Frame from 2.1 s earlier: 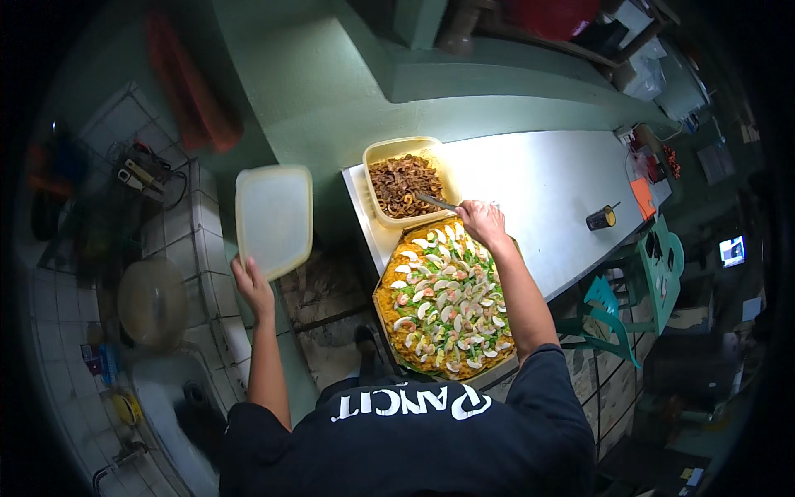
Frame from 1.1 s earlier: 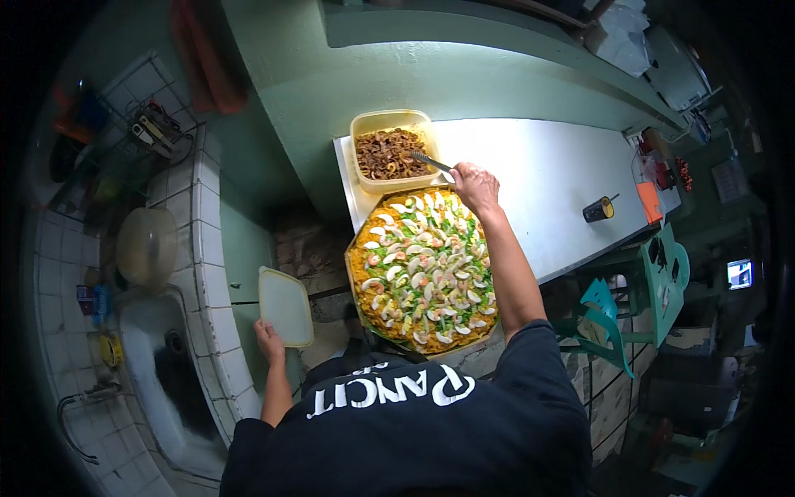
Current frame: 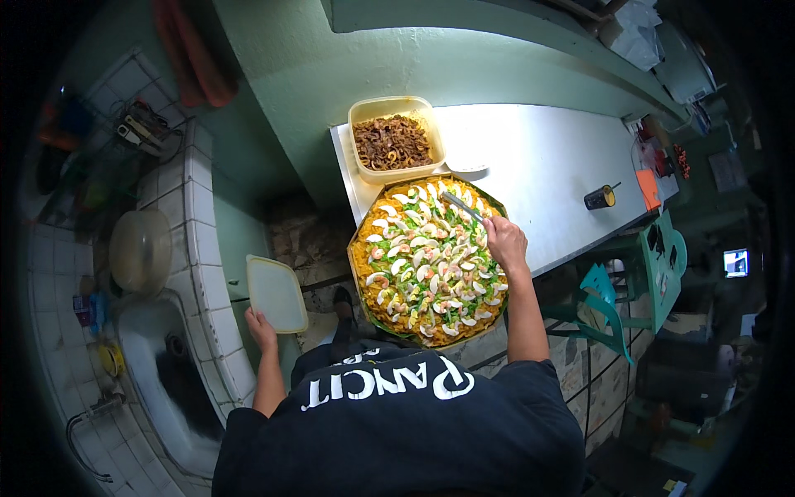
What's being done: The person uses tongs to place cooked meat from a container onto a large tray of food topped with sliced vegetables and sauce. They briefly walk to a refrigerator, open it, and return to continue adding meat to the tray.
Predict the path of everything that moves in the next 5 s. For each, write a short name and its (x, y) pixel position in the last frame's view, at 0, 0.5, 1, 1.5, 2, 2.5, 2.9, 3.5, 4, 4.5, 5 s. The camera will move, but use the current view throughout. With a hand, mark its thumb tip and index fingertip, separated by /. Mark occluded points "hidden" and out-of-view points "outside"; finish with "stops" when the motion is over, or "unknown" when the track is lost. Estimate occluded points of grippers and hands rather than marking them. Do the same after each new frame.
metal tongs: (466, 207) (473, 210) (477, 210) (411, 154) (420, 154) (439, 219) (439, 216) (383, 164) (425, 155) (421, 137) (424, 244)
brown ring of cooked meat: (391, 157) (391, 157) (391, 157) (391, 157) (396, 149) (409, 205) (410, 202) hidden hidden hidden hidden
brown ring of cooked meat: hidden hidden hidden hidden hidden hidden hidden hidden hidden (399, 128) (386, 241)
right hand: (487, 221)/(491, 225) (493, 223)/(497, 227) (497, 221)/(499, 225) (427, 163)/(434, 168) (439, 160)/(446, 163) (463, 231)/(466, 232) (465, 229)/(465, 229) (399, 169)/(405, 174) (442, 160)/(448, 165) (438, 145)/(443, 151) (455, 248)/(454, 249)

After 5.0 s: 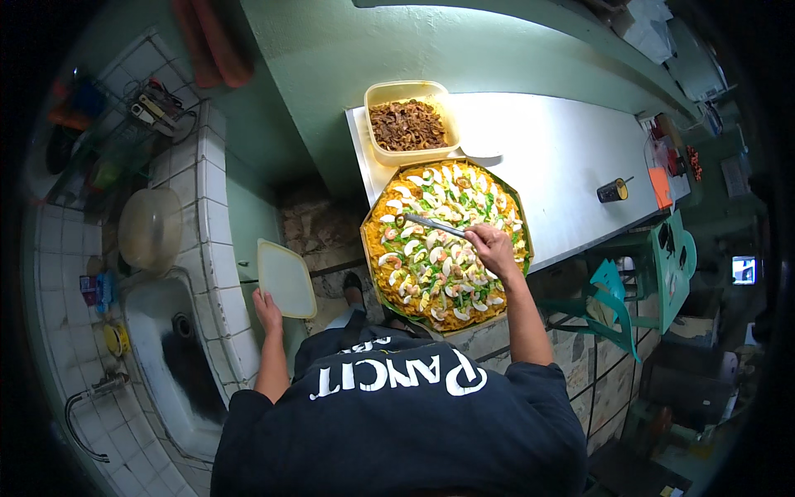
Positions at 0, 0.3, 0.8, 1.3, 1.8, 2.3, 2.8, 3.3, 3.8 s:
metal tongs: (437, 226) (442, 214) (451, 129) (452, 129) (465, 208) (434, 291) (453, 144) (430, 291) (424, 284)
right hand: (468, 230)/(467, 232) (473, 221)/(473, 223) (466, 134)/(472, 136) (470, 136)/(471, 135) (472, 214)/(469, 204) (462, 306)/(461, 291) (480, 167)/(480, 161) (457, 305)/(458, 292) (454, 298)/(452, 298)

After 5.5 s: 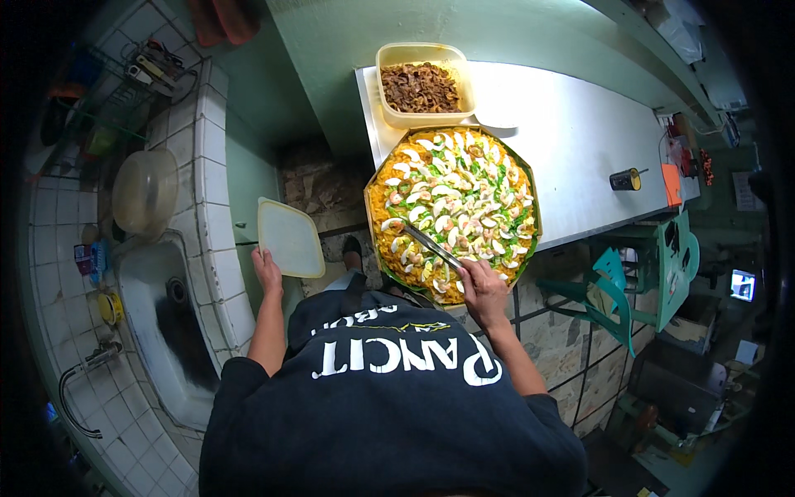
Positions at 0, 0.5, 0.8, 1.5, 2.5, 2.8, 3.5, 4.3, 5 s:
translucent plastic lid with yellow rim: (291, 237) (290, 237) (291, 234) (291, 237) (288, 239) (287, 235) (282, 231) (285, 227) (288, 219)
metal tongs: (434, 246) (436, 247) (427, 233) (437, 244) (415, 229) (380, 143) (424, 55) (420, 78) (447, 81)
left hand: (264, 249)/(263, 246) (265, 247)/(264, 244) (265, 247)/(264, 244) (265, 248)/(264, 246) (263, 250)/(262, 247) (262, 247)/(260, 243) (258, 243)/(258, 240) (259, 238)/(258, 235) (262, 232)/(261, 230)
right hand: (462, 270)/(464, 264) (464, 271)/(465, 261) (454, 249)/(456, 245) (465, 265)/(466, 257) (449, 253)/(448, 243) (412, 165)/(415, 164) (444, 71)/(447, 75) (437, 87)/(446, 91) (470, 91)/(473, 97)

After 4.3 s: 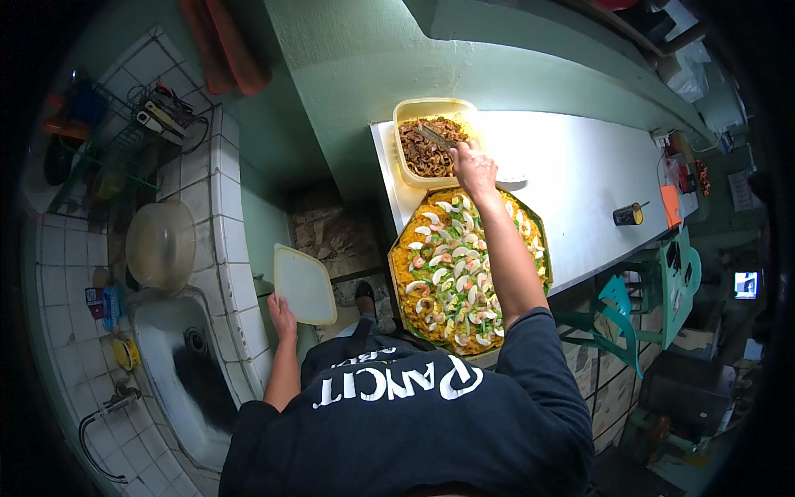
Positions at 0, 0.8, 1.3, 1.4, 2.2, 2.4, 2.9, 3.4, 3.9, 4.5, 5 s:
translucent plastic lid with yellow rim: (304, 285) (308, 276) (308, 323) (309, 327) (315, 313) (316, 313) (313, 309) (314, 308) (312, 307) (306, 318) (314, 319)
metal tongs: (437, 139) (464, 144) (552, 230) (551, 244) (536, 244) (537, 244) (534, 242) (540, 245) (482, 157) (482, 130) (546, 242)
left hand: (280, 296)/(278, 292) (283, 290)/(281, 287) (287, 337)/(281, 333) (289, 340)/(282, 336) (293, 326)/(289, 322) (293, 325)/(288, 320) (290, 322)/(284, 317) (292, 321)/(287, 315) (290, 322)/(286, 318) (285, 331)/(282, 329) (292, 326)/(288, 321)
right hand: (454, 149)/(462, 152) (487, 155)/(489, 159) (568, 243)/(562, 255) (564, 257)/(558, 270) (550, 263)/(549, 262) (552, 263)/(550, 263) (551, 263)/(548, 263) (557, 265)/(552, 269) (506, 170)/(503, 173) (504, 140)/(504, 143) (563, 259)/(559, 261)

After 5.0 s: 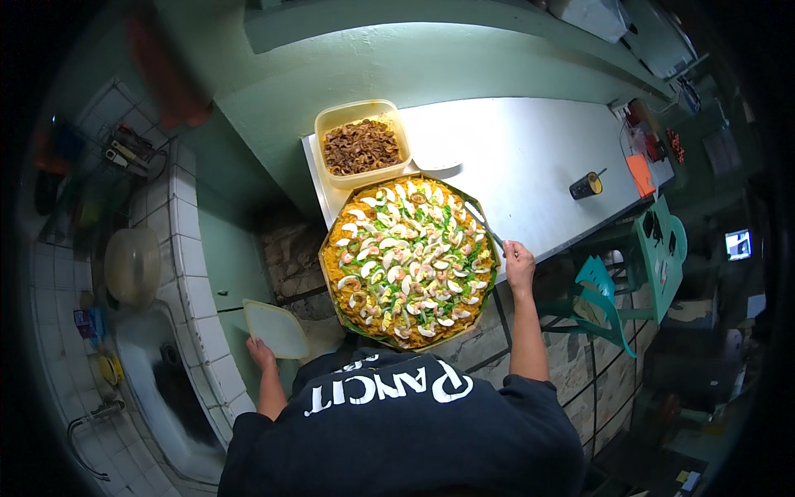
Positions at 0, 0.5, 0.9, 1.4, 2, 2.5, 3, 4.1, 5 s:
translucent plastic lid with yellow rim: (276, 329) (277, 321) (275, 319) (271, 313) (270, 309) (267, 323) (270, 342) (276, 321) (270, 339)
metal tongs: (486, 224) (478, 205) (382, 150) (405, 155) (385, 131) (378, 157) (372, 154) (499, 264) (495, 260)
left hand: (256, 337)/(253, 333) (256, 331)/(253, 327) (255, 329)/(253, 326) (252, 322)/(250, 319) (251, 317)/(248, 314) (251, 332)/(248, 329) (251, 349)/(248, 347) (255, 324)/(250, 320) (251, 341)/(246, 338)
right hand: (506, 238)/(505, 242) (498, 226)/(497, 223) (396, 155)/(394, 156) (422, 145)/(423, 142) (409, 135)/(416, 137) (399, 157)/(407, 160) (386, 152)/(397, 157) (520, 282)/(520, 283) (522, 275)/(524, 276)

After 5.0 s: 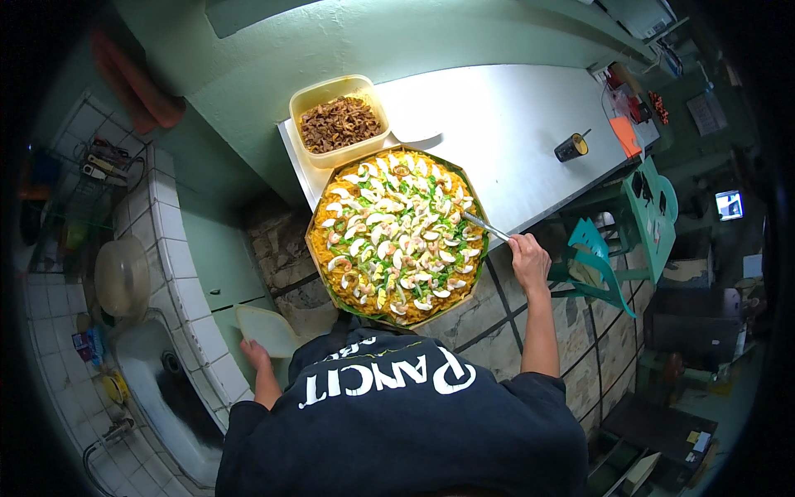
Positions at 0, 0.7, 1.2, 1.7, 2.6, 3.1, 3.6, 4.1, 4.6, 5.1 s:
translucent plastic lid with yellow rim: (267, 332) (267, 330) (267, 331) (268, 329) (271, 338) (272, 339) (275, 347) (277, 332) (271, 330) (274, 336)
metal tongs: (486, 226) (486, 221) (494, 225) (348, 182) (358, 116) (348, 129) (383, 134) (436, 305) (445, 254) (436, 304)
brown ring of cooked meat: hidden hidden hidden hidden hidden hidden (347, 133) (402, 305) (406, 249) (399, 308)
left hand: (249, 337)/(244, 335) (248, 337)/(245, 335) (249, 339)/(245, 337) (251, 338)/(248, 335) (255, 349)/(250, 348) (256, 352)/(252, 349) (259, 356)/(254, 354) (260, 341)/(255, 338) (253, 340)/(248, 337) (256, 346)/(251, 343)
right hand: (515, 239)/(516, 240) (514, 233)/(515, 235) (519, 237)/(521, 240) (394, 202)/(392, 197) (370, 105)/(368, 105) (367, 113)/(367, 113) (415, 136)/(418, 137) (468, 308)/(469, 305) (482, 256)/(482, 254) (467, 301)/(473, 301)

